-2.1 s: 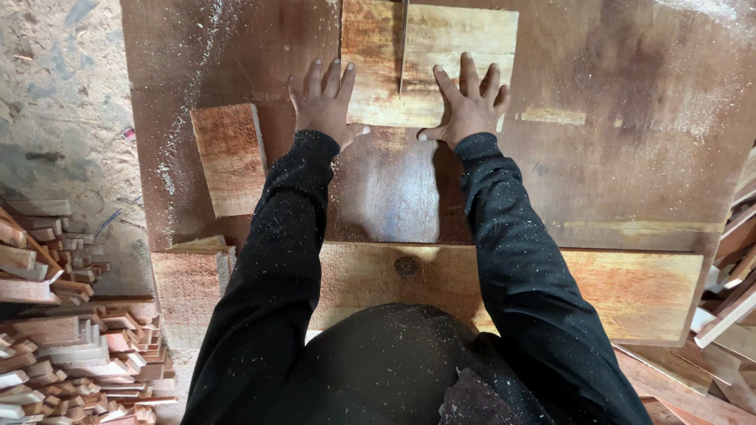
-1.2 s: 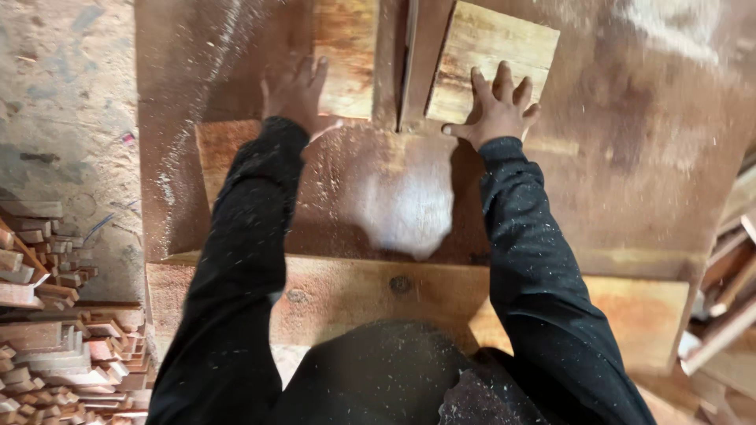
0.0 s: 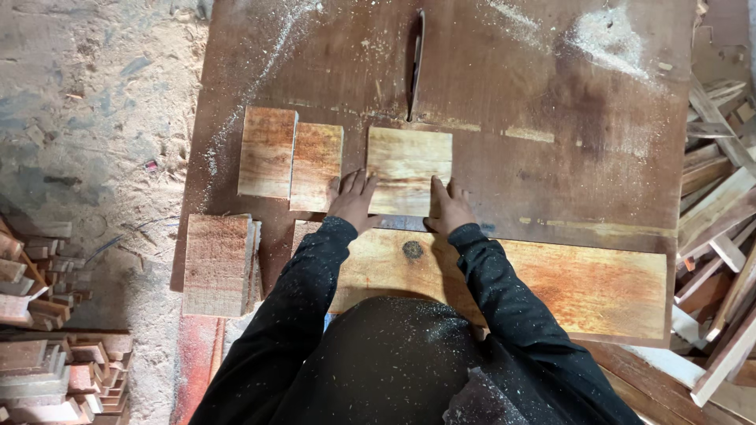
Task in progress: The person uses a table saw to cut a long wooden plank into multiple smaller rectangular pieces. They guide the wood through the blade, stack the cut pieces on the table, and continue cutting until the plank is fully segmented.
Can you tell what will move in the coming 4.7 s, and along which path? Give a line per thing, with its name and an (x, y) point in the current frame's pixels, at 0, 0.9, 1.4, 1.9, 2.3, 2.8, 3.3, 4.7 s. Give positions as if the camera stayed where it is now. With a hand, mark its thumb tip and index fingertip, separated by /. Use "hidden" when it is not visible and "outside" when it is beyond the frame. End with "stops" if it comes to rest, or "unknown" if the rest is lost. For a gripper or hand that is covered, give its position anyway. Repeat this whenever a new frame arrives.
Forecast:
pale wooden board with brown streak: (409, 171) (403, 137) (405, 90) (402, 78) (360, 63) (340, 65) (388, 182) (385, 140)
pale yellow wooden block: hidden hidden hidden hidden (441, 77) (463, 132) (526, 201) (526, 201)
left hand: (380, 222)/(368, 174) (376, 181)/(368, 136) (382, 135)/(372, 89) (379, 121)/(368, 74) (353, 109)/(331, 60) (346, 107)/(311, 64) (355, 208)/(368, 165) (357, 168)/(367, 128)
right hand: (427, 225)/(436, 178) (419, 188)/(432, 144) (425, 144)/(433, 99) (421, 129)/(431, 86) (438, 125)/(451, 86) (440, 173)/(479, 153) (476, 228)/(495, 208) (421, 167)/(423, 137)

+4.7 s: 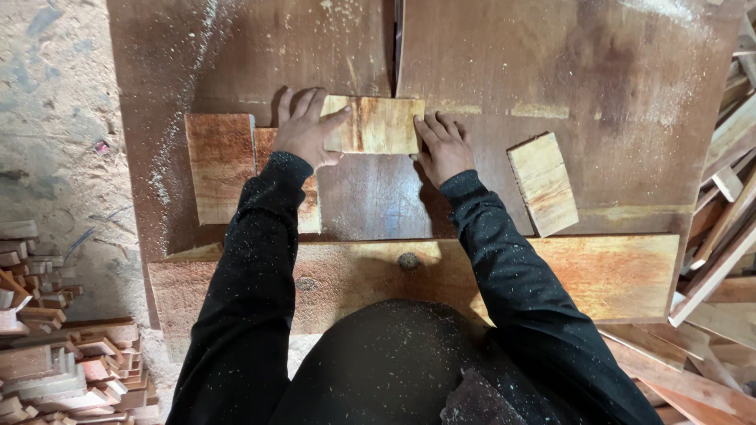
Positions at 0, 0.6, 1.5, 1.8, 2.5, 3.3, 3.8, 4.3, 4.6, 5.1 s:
pale wooden board with brown streak: (372, 125) (369, 76) (372, 136) (384, 140) (381, 152) (382, 85) (339, 75) (375, 182) (387, 183) (392, 155)
small brown-streaked wood strip: hidden hidden hidden hidden hidden hidden (420, 86) (429, 138) (465, 202) (473, 186)
left hand: (340, 163)/(348, 110) (338, 118)/(343, 62) (343, 163)/(347, 106) (353, 168)/(357, 128) (363, 186)/(357, 130) (363, 123)/(354, 61) (347, 111)/(320, 55) (370, 212)/(361, 167) (382, 213)/(374, 169) (373, 180)/(371, 140)
right hand: (418, 157)/(419, 119) (419, 100)/(417, 68) (446, 206)/(480, 184) (437, 195)/(468, 166) (413, 185)/(417, 140) (414, 118)/(415, 66) (430, 105)/(435, 65) (434, 169)/(446, 145) (439, 225)/(467, 197) (414, 179)/(415, 144)

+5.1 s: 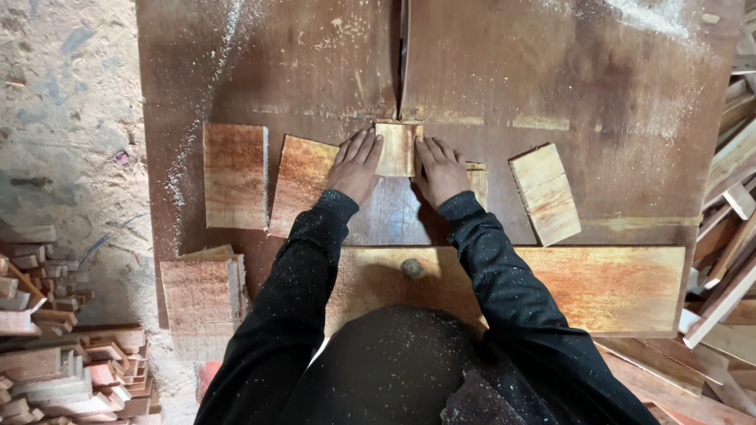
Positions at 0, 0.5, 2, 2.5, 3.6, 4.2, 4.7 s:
pale wooden board with brown streak: (397, 150) (398, 111) (489, 187) (403, 262) hidden hidden hidden
pale yellow wooden block: (545, 195) (545, 195) (545, 195) (545, 195) (545, 195) (547, 243) (462, 204)
left hand: (377, 175)/(376, 135) (383, 140)/(379, 94) (497, 202)/(491, 184) (391, 269)/(393, 234) (91, 390)/(96, 366) (307, 363)/(304, 353) (393, 279)/(386, 248)
right hand: (418, 174)/(420, 138) (418, 135)/(424, 99) (497, 196)/(490, 189) (424, 291)/(421, 262) (426, 298)/(419, 278) (533, 266)/(578, 249) (466, 229)/(478, 185)

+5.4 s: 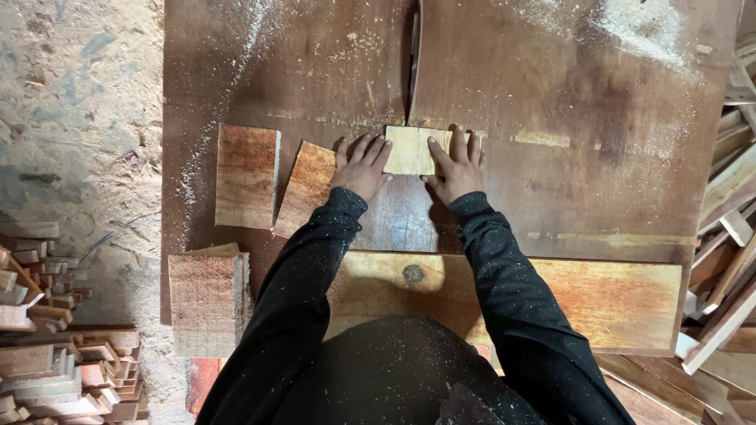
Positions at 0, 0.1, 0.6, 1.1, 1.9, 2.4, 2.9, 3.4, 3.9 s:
pale yellow wooden block: (432, 151) (430, 146) (428, 145) (439, 95) (432, 169) (418, 116) (474, 80) (429, 168) (407, 147)
small pale wood strip: hidden hidden hidden hidden hidden hidden (390, 95) (379, 223) (375, 229)
left hand: (389, 176)/(386, 141) (389, 174)/(385, 138) (390, 171)/(387, 135) (392, 129)/(389, 92) (404, 210)/(398, 171) (395, 153)/(393, 118) (390, 125)/(384, 88) (396, 207)/(375, 187) (395, 178)/(392, 137)
right hand: (425, 179)/(430, 138) (424, 178)/(431, 137) (425, 177)/(432, 135) (430, 137)/(436, 92) (444, 196)/(438, 166) (435, 150)/(431, 121) (468, 117)/(466, 83) (438, 201)/(434, 178) (426, 178)/(425, 151)

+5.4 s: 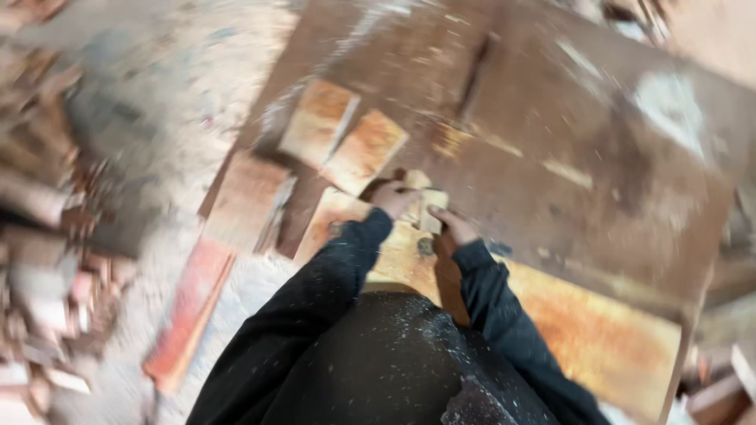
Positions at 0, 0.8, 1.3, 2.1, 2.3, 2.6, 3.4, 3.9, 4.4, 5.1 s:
orange-brown wooden block: (365, 151) (365, 151) (365, 151) (379, 164) (373, 165) (421, 214) (416, 176) (422, 158) (429, 133) (395, 196)
left hand: (422, 192)/(413, 187) (290, 236)/(277, 228) (195, 342)/(194, 338) (367, 195)/(342, 153) (375, 205)/(360, 159) (394, 227)/(413, 193) (393, 193)/(395, 157) (401, 169)/(404, 136) (411, 145)/(414, 110) (384, 213)/(387, 180)
right hand: (438, 208)/(434, 198) (321, 180)/(309, 154) (388, 255)/(380, 246) (439, 311)/(436, 299) (431, 320)/(430, 310) (434, 289)/(452, 273) (440, 215)/(454, 181) (447, 195)/(461, 163) (457, 167)/(472, 135) (442, 261)/(475, 238)

